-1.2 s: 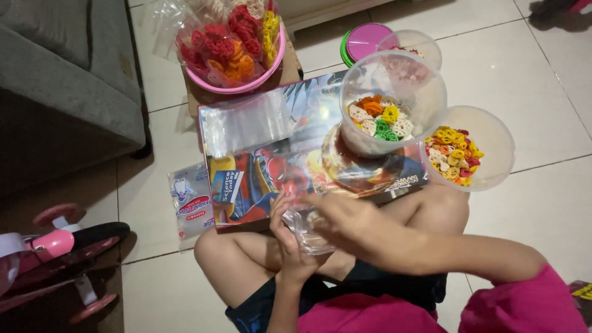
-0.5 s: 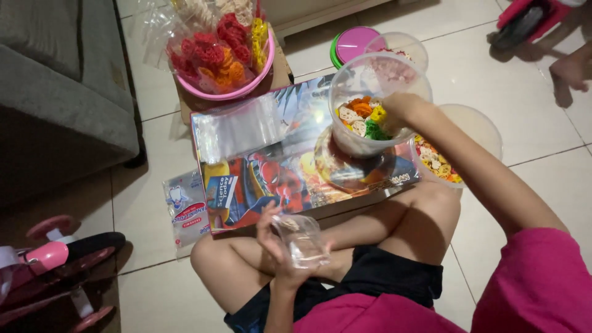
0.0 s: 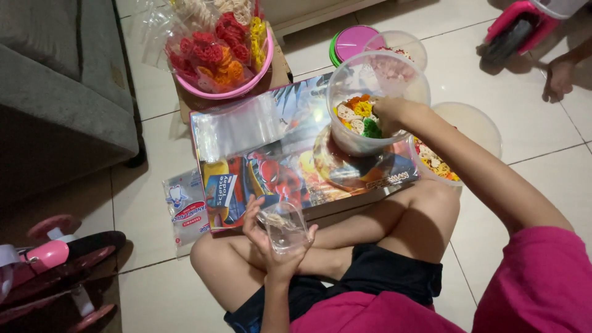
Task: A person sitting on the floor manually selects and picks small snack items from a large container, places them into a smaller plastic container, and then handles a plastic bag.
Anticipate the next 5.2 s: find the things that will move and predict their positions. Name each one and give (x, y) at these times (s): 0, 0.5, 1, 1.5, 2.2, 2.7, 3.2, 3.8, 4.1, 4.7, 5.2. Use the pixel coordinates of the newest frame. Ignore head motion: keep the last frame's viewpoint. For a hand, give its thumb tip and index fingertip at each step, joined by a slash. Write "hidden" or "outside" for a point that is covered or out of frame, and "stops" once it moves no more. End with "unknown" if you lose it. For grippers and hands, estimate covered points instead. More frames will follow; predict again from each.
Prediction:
small clear plastic bag: (285, 228) (301, 227) (253, 239) (298, 229) (301, 227) (313, 226) (278, 232) (286, 234) (289, 234) (295, 238) (304, 238)
left hand: (315, 225)/(259, 207) (333, 228)/(272, 207) (296, 226)/(232, 220) (330, 233)/(271, 204) (332, 234)/(275, 204) (341, 232)/(284, 203) (304, 232)/(248, 217) (327, 238)/(256, 213) (324, 239)/(263, 209) (330, 235)/(280, 219) (321, 246)/(291, 210)
right hand: (386, 135)/(385, 125) (343, 209)/(328, 189) (362, 134)/(358, 120) (385, 122)/(383, 111) (381, 130)/(385, 128) (335, 235)/(303, 182) (344, 137)/(335, 122) (377, 101)/(369, 91) (373, 92)/(370, 91) (313, 251)/(297, 230) (333, 255)/(324, 244)

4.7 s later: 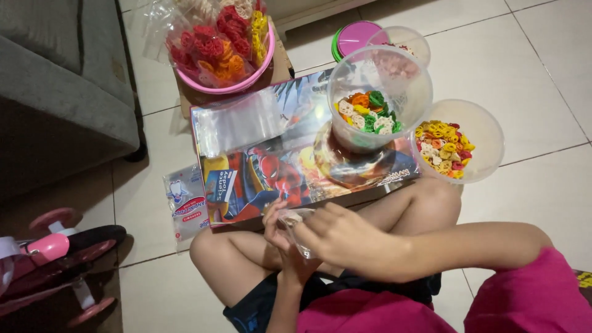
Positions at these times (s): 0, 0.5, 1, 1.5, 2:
small clear plastic bag: (297, 231) (305, 232) (262, 229) (281, 233) (309, 235)
left hand: (332, 230)/(282, 212) (323, 240)/(293, 204) (304, 239)/(257, 199) (321, 241)/(266, 200) (338, 245)/(282, 204)
right hand: (315, 244)/(300, 224) (334, 250)/(326, 239) (388, 122)/(379, 108) (386, 132)/(379, 123) (334, 240)/(341, 222)

